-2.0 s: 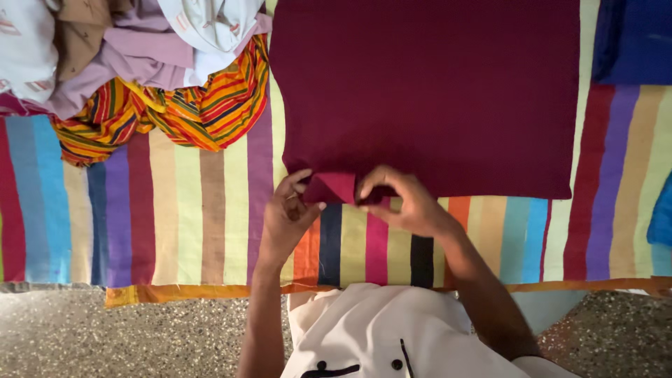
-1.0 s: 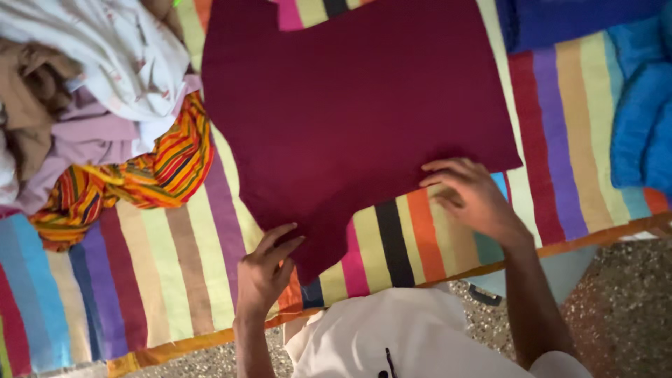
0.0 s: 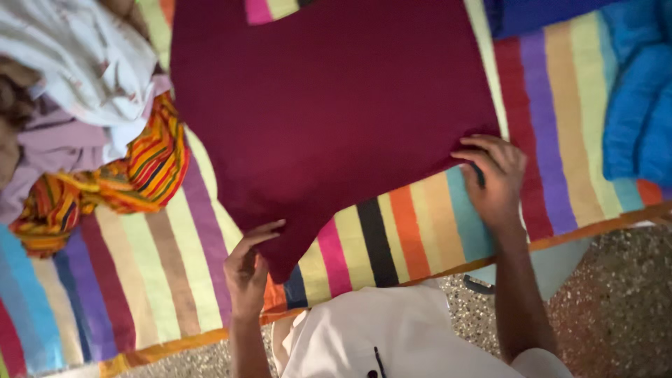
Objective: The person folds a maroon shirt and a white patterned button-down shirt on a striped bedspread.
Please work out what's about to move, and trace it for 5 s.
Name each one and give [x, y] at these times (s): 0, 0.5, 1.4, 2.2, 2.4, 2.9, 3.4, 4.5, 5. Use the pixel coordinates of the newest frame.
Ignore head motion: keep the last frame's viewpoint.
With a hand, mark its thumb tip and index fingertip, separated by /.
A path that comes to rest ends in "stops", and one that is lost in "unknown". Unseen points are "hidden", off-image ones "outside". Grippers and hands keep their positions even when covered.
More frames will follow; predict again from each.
maroon shirt: [336, 100] [346, 112] [353, 150] [348, 149] [348, 146] [346, 149] [334, 137] [289, 153] [308, 144]
left hand: [265, 254]/[275, 235] [268, 268]/[274, 249] [266, 284]/[272, 272] [237, 204]/[240, 198] [241, 201]/[245, 195] [238, 196]/[241, 188] [205, 240]/[203, 233] [217, 240]/[210, 235] [221, 234]/[213, 237]
right hand: [460, 161]/[457, 154] [482, 177]/[475, 176] [491, 212]/[494, 210] [489, 152]/[495, 141] [474, 151]/[481, 140] [473, 142]/[480, 129] [309, 203]/[305, 185] [244, 167]/[226, 138] [323, 150]/[319, 134]

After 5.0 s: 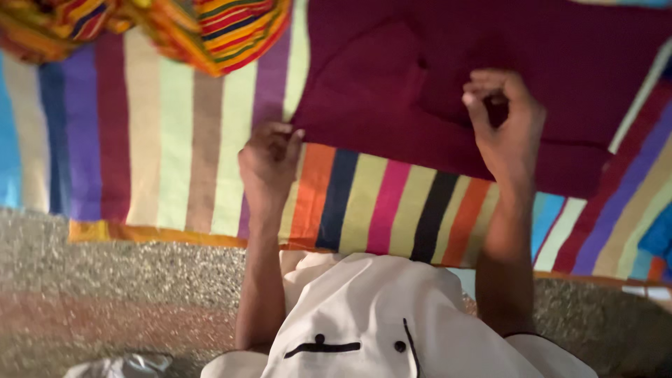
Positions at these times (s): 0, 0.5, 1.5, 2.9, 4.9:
maroon shirt: [462, 79] [492, 96] [504, 101] [501, 92] [486, 86]
left hand: [300, 131]/[287, 129] [412, 119]/[441, 116] [440, 180]/[449, 143] [389, 166]/[382, 126] outside
right hand: [467, 93]/[477, 74] [565, 175]/[588, 160] [437, 178]/[446, 142] [402, 80]/[397, 59] unknown

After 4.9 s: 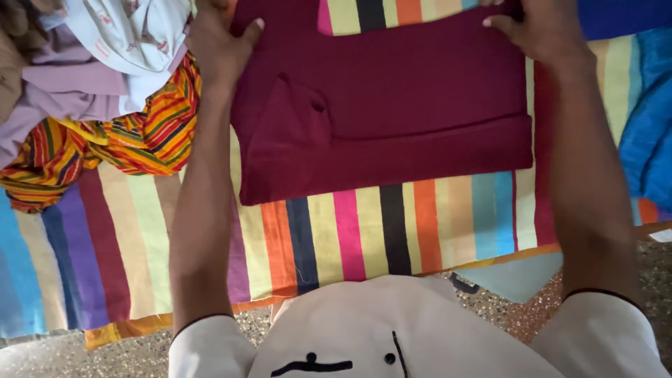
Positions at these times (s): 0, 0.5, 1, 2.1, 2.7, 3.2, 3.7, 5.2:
maroon shirt: [388, 105] [381, 101] [381, 103] [389, 117] [382, 128] [381, 131] [388, 131] [388, 131]
left hand: [256, 22]/[222, 6] [254, 32]/[247, 20] [252, 67]/[232, 74] [271, 168]/[260, 163] [272, 178]/[262, 176] [270, 176]/[261, 172] [260, 190]/[247, 162] [210, 193]/[205, 183]

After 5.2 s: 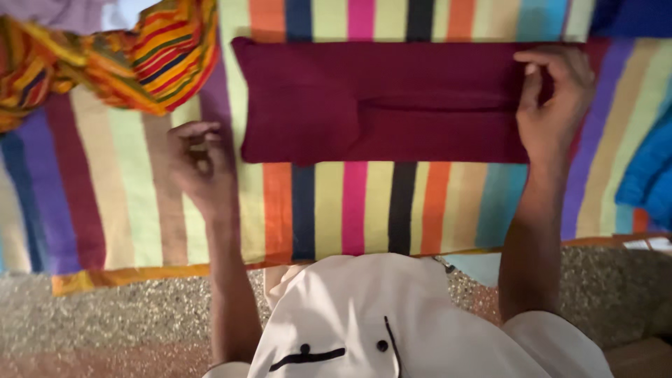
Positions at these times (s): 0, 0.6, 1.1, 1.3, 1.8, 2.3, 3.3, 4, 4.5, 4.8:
maroon shirt: [399, 102] [399, 102] [399, 102] [416, 112] [413, 109] [412, 113] [419, 109] [418, 110] stops
left hand: [210, 140]/[208, 127] [231, 114]/[228, 102] [264, 63]/[250, 45] [247, 52]/[247, 36] [265, 56]/[241, 52] [274, 49]/[262, 41] [291, 33]/[277, 27] [352, 121]/[353, 58] [250, 149]/[249, 149] [267, 155]/[260, 151]
right hand: [537, 75]/[523, 67] [615, 127]/[607, 115] [582, 107]/[584, 90] [564, 98]/[567, 83] [495, 71]/[504, 56] [487, 74]/[498, 63] [484, 70]/[494, 60] [463, 102]/[489, 53] [468, 146]/[474, 134] [446, 149]/[461, 117]

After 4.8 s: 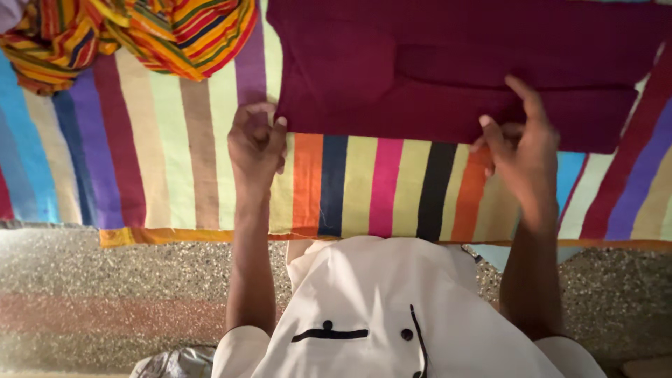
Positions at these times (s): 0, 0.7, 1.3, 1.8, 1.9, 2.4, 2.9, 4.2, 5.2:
maroon shirt: [452, 71] [453, 71] [450, 74] [452, 76] [451, 77] [448, 71] [422, 63] [396, 66] [411, 70]
left hand: [284, 120]/[277, 115] [286, 127]/[285, 128] [289, 136]/[289, 134] [291, 144]/[290, 141] [290, 146]/[289, 142] [270, 143]/[268, 131] [281, 159]/[266, 144] [286, 154]/[273, 157] [296, 148]/[285, 147]
right hand: [484, 122]/[507, 85] [463, 106]/[467, 101] [445, 116]/[446, 111] [439, 126]/[439, 123] [439, 125]/[441, 119] [451, 120]/[454, 101] [444, 111]/[445, 94] [427, 107]/[426, 94] [435, 115]/[440, 98]

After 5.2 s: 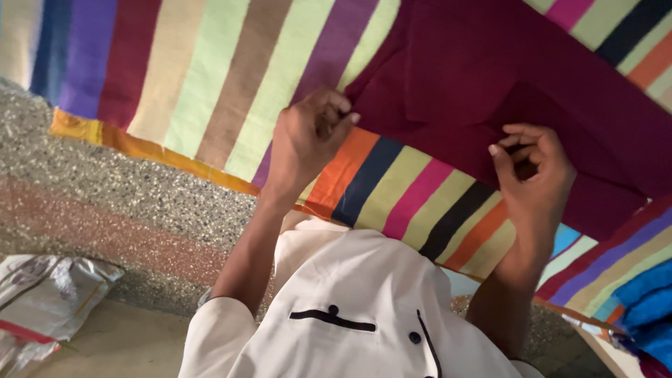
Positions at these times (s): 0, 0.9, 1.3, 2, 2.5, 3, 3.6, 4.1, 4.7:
maroon shirt: [494, 94] [501, 126] [502, 124] [497, 119] [506, 125] [506, 125] [506, 125] [486, 115] [481, 100]
left hand: [352, 118]/[341, 112] [347, 129]/[344, 121] [345, 119]/[342, 118] [341, 128]/[339, 125] [424, 184]/[452, 165] [439, 213]/[474, 179] [526, 188]/[562, 168] [614, 165]/[622, 142] [582, 110]/[612, 119]
right hand: [493, 148]/[509, 135] [568, 218]/[587, 224] [572, 224]/[583, 232] [564, 223]/[578, 230] [466, 204]/[486, 193] [471, 194]/[508, 159] [573, 221]/[609, 230] [584, 209]/[591, 226] [508, 192]/[560, 164]

